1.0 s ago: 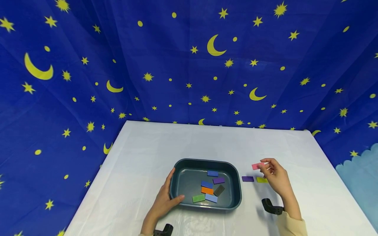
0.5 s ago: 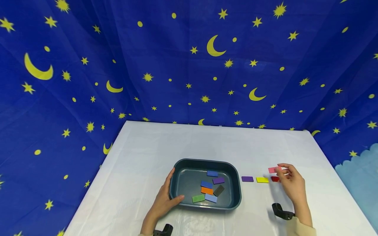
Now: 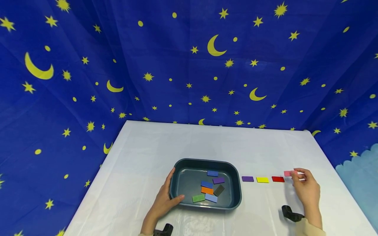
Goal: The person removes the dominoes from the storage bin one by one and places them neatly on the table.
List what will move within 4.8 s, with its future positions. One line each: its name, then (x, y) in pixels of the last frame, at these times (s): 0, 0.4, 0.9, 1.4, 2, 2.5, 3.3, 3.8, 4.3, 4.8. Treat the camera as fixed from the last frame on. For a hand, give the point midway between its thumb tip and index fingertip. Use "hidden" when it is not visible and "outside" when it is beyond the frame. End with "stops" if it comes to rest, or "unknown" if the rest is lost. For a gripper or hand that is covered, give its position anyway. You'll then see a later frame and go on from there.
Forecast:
pink domino: (290, 173) (294, 178) (292, 180) stops
right hand: (293, 171) (299, 176) (297, 177) (293, 177) (294, 179) (294, 181) (295, 181) (271, 172) (220, 170) (197, 189)

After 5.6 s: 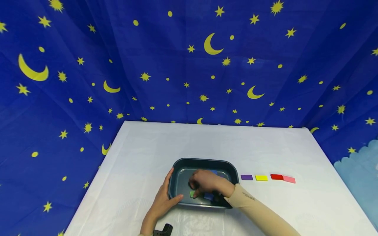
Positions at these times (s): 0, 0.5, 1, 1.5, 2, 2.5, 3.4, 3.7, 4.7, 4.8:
green domino: (194, 193) (193, 188) (192, 187) (192, 187) (191, 185) (190, 182) (204, 166) (219, 164) (249, 177) (250, 179)
right hand: (193, 194) (190, 188) (193, 187) (194, 187) (192, 186) (191, 183) (205, 165) (222, 163) (252, 175) (253, 176)

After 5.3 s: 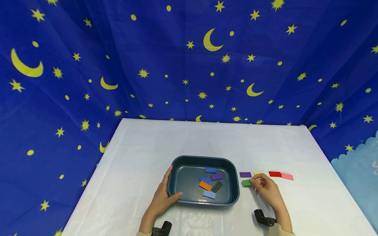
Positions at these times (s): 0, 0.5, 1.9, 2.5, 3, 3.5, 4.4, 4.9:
right hand: (250, 180) (249, 182) (252, 183) (246, 167) (217, 156) (202, 175) (198, 179) (203, 179)

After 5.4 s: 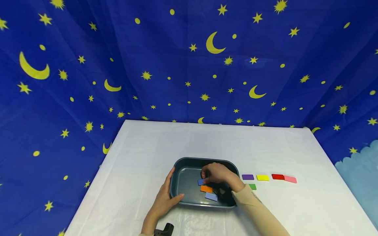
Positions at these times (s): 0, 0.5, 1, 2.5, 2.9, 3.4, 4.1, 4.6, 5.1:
dark blue domino: (203, 182) (203, 182) (204, 182) (203, 179) (202, 177) (203, 175) (224, 164) (246, 164) (259, 175)
right hand: (203, 181) (204, 182) (205, 183) (205, 180) (204, 177) (204, 175) (223, 161) (248, 161) (262, 173)

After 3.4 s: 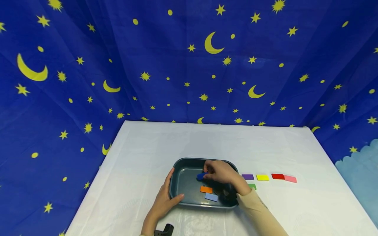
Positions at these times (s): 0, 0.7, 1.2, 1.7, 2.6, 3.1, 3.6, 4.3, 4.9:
dark blue domino: (202, 176) (223, 165) (246, 164) (259, 175) (264, 185) stops
right hand: (204, 175) (223, 161) (248, 161) (261, 172) (266, 181) (267, 185) (269, 187) (272, 184) (258, 163)

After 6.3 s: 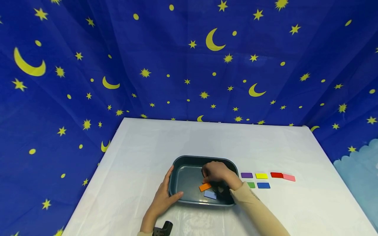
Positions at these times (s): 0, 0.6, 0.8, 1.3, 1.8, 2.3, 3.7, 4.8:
orange domino: (205, 187) (204, 187) (204, 187) (204, 187) (205, 187) (204, 183) (224, 165) (267, 168)
right hand: (203, 181) (205, 185) (205, 186) (205, 187) (206, 187) (205, 185) (223, 164) (269, 165)

